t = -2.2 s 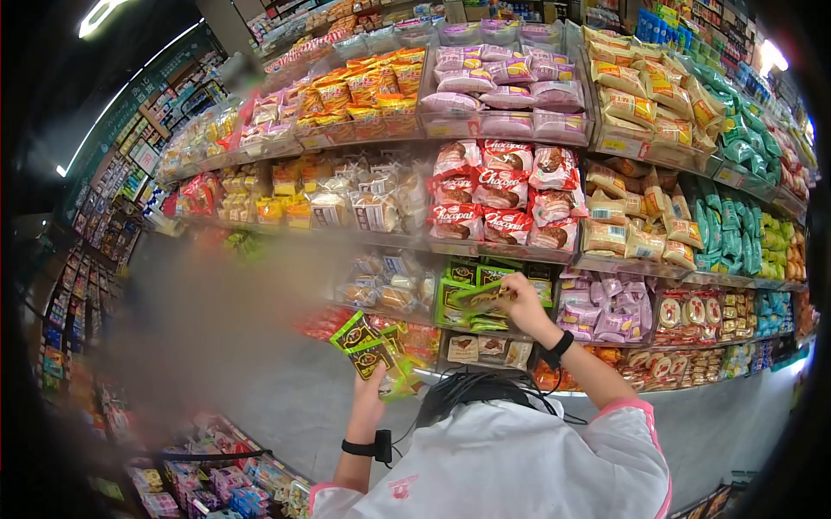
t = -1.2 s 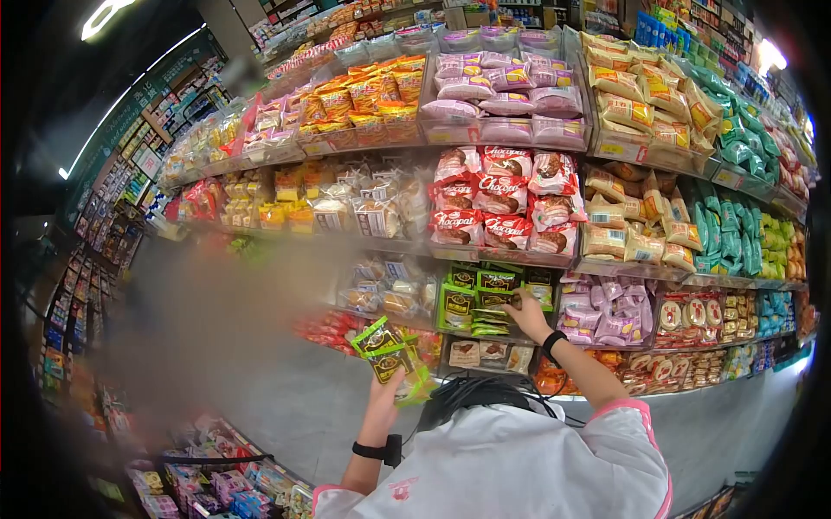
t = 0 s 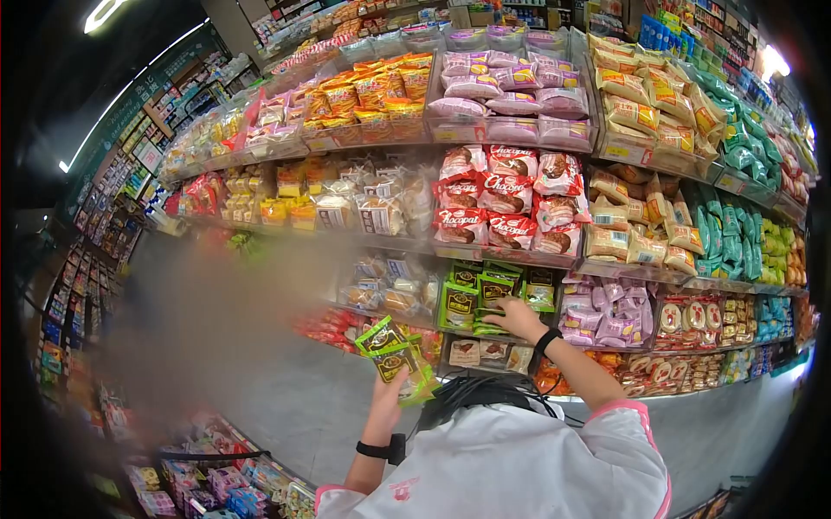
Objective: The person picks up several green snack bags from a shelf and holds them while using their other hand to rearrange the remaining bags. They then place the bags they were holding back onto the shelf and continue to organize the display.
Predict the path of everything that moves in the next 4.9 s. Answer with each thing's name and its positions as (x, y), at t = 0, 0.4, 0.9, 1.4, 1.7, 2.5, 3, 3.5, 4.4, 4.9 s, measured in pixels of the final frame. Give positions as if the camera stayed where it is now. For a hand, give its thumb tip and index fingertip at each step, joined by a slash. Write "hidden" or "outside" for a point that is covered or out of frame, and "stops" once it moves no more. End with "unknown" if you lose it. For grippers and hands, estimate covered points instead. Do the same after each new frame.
right hand: (493, 311)/(499, 309) (501, 300)/(505, 291) (495, 310)/(492, 283) (497, 317)/(501, 316) (504, 323)/(505, 325) (500, 313)/(498, 307) (509, 313)/(502, 304) (499, 329)/(517, 328) (496, 335)/(497, 333) (500, 285)/(502, 274)

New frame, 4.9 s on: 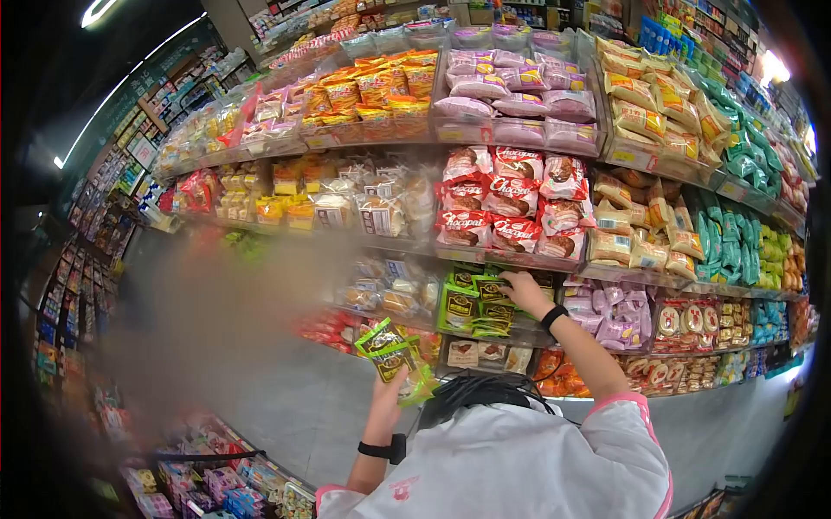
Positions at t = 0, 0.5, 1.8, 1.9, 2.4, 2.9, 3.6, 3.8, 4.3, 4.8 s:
bunch of green snack bags: (392, 354) (391, 359) (344, 305) (344, 305) (317, 310) (293, 323) (286, 338) (290, 336) stops
stack of green snack bags: (458, 309) (458, 309) (458, 309) (458, 309) (460, 312) (444, 311) (399, 288) stops
left hand: (404, 369)/(401, 357) (405, 372)/(401, 359) (349, 319)/(353, 309) (349, 320)/(353, 310) (323, 324)/(325, 314) (301, 335)/(302, 326) (292, 345)/(292, 337) (295, 345)/(297, 337) stops
right hand: (502, 288)/(504, 276) (509, 291)/(507, 281) (463, 319)/(460, 309) (464, 316)/(460, 292) (462, 317)/(468, 289) (457, 314)/(453, 300) (416, 294)/(432, 284) (459, 304)/(465, 302) (458, 307)/(454, 292) (452, 321)/(459, 323)

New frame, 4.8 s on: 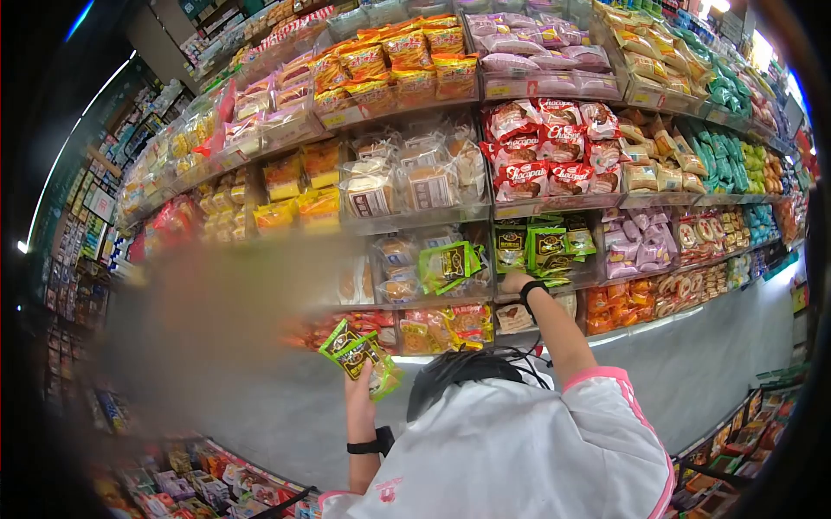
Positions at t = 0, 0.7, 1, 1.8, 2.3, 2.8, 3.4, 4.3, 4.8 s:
bunch of green snack bags: (356, 353) (360, 359) (362, 357) (368, 347) (369, 348) (373, 343) (508, 319) (526, 311) (525, 313)
left hand: (368, 364)/(363, 354) (370, 365)/(365, 356) (371, 363)/(366, 355) (376, 354)/(373, 346) (378, 356)/(373, 347) (389, 357)/(382, 346) (488, 322)/(504, 313) (507, 313)/(523, 301) (508, 313)/(517, 305)
right hand: (502, 286)/(506, 288) (507, 293)/(509, 294) (514, 287)/(512, 285) (515, 305)/(512, 294) (516, 306)/(513, 292) (510, 314)/(513, 293) (521, 304)/(525, 297) (564, 284)/(559, 272) (564, 269)/(565, 263)

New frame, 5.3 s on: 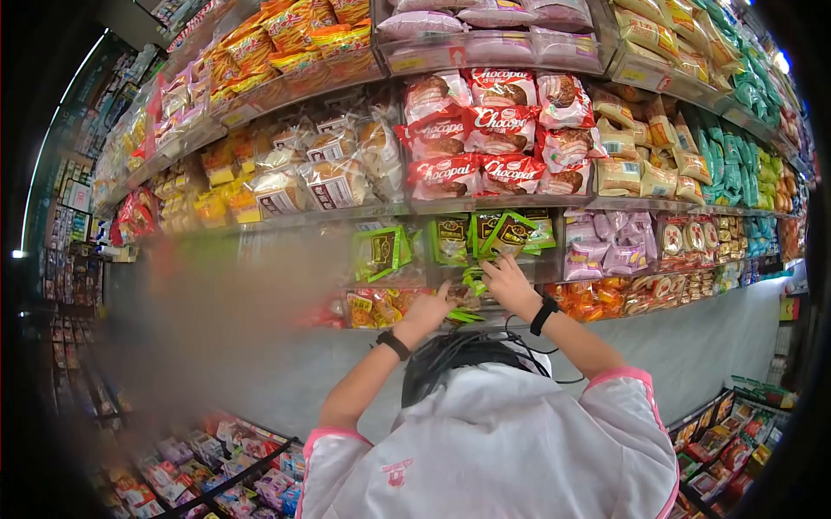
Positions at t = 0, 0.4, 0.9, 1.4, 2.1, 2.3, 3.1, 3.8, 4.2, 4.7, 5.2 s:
bunch of green snack bags: (461, 310) (458, 307) (424, 313) (377, 324) (351, 336) (338, 342) (308, 336) (303, 369) (309, 366) (309, 352) (323, 332)
green snack bag: (510, 235) (510, 235) (498, 230) (492, 227) stops
left hand: (441, 311)/(455, 300) (435, 317)/(448, 298) (413, 329)/(421, 303) (371, 342)/(361, 327) (352, 353)/(341, 339) (341, 357)/(331, 344) (309, 352)/(297, 337) (307, 383)/(297, 377) (314, 380)/(306, 375) (312, 368)/(303, 359) (320, 349)/(310, 326)
right hand: (493, 285)/(490, 278) (493, 280)/(493, 272) (515, 246)/(515, 242) (508, 268)/(513, 261) (515, 285)/(513, 278) (507, 290)/(502, 283) (449, 258)/(448, 250) (452, 249)/(440, 225) (452, 255)/(447, 239) (451, 242)/(452, 234) (333, 332)/(325, 305)

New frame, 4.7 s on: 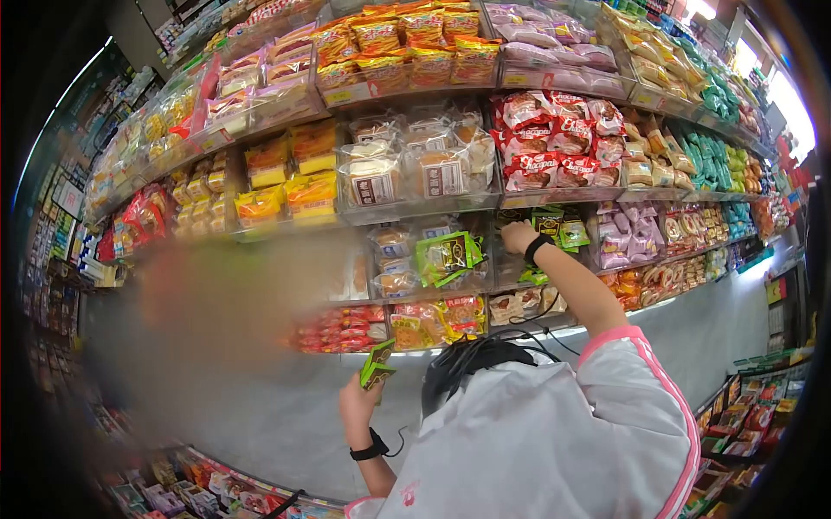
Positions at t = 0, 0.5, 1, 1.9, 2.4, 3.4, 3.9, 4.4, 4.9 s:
bunch of green snack bags: (377, 366) (426, 322) (405, 342) (387, 354) (445, 342) (405, 364) (417, 333) (495, 260) (523, 222)
left hand: (382, 382)/(367, 375) (424, 340)/(408, 319) (414, 352)/(400, 331) (398, 360)/(379, 349) (442, 360)/(435, 332) (414, 367)/(400, 353) (419, 340)/(409, 327) (492, 276)/(484, 263) (508, 250)/(507, 243)
right hand: (511, 243)/(508, 239) (462, 304)/(449, 280) (522, 258)/(510, 242) (526, 227)/(528, 207) (463, 336)/(446, 325) (525, 230)/(524, 221) (540, 234)/(538, 222) (525, 275)/(516, 239) (540, 227)/(535, 218)

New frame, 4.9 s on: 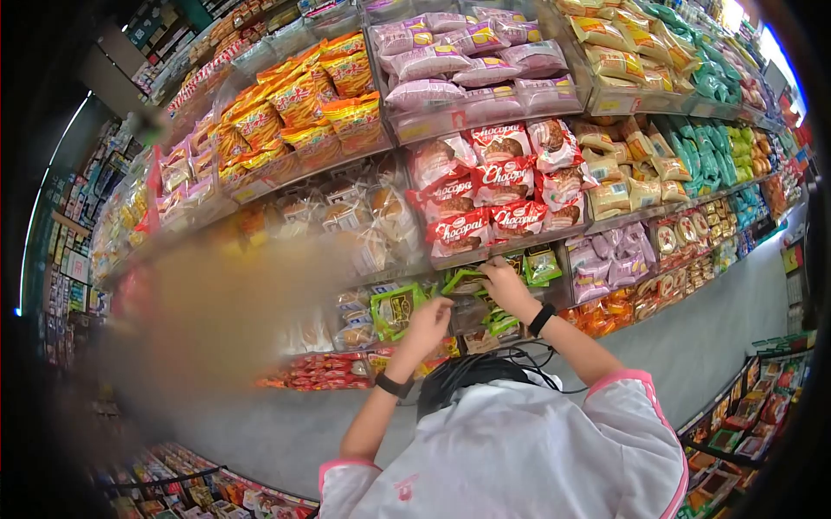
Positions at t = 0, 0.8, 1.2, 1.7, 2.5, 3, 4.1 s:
stack of green snack bags: (396, 311) (396, 311) (396, 311) (396, 311) (402, 307) (410, 309) (386, 375)
left hand: (448, 312)/(449, 302) (469, 310)/(462, 297) (474, 309)/(471, 299) (478, 304)/(474, 292) (413, 334)/(391, 302) (394, 317)/(388, 301) (371, 380)/(379, 360)
right hand: (485, 281)/(481, 271) (472, 271)/(476, 263) (473, 273)/(479, 269) (468, 268)/(476, 261) (522, 281)/(523, 280) (504, 311)/(506, 309) (448, 368)/(446, 345)

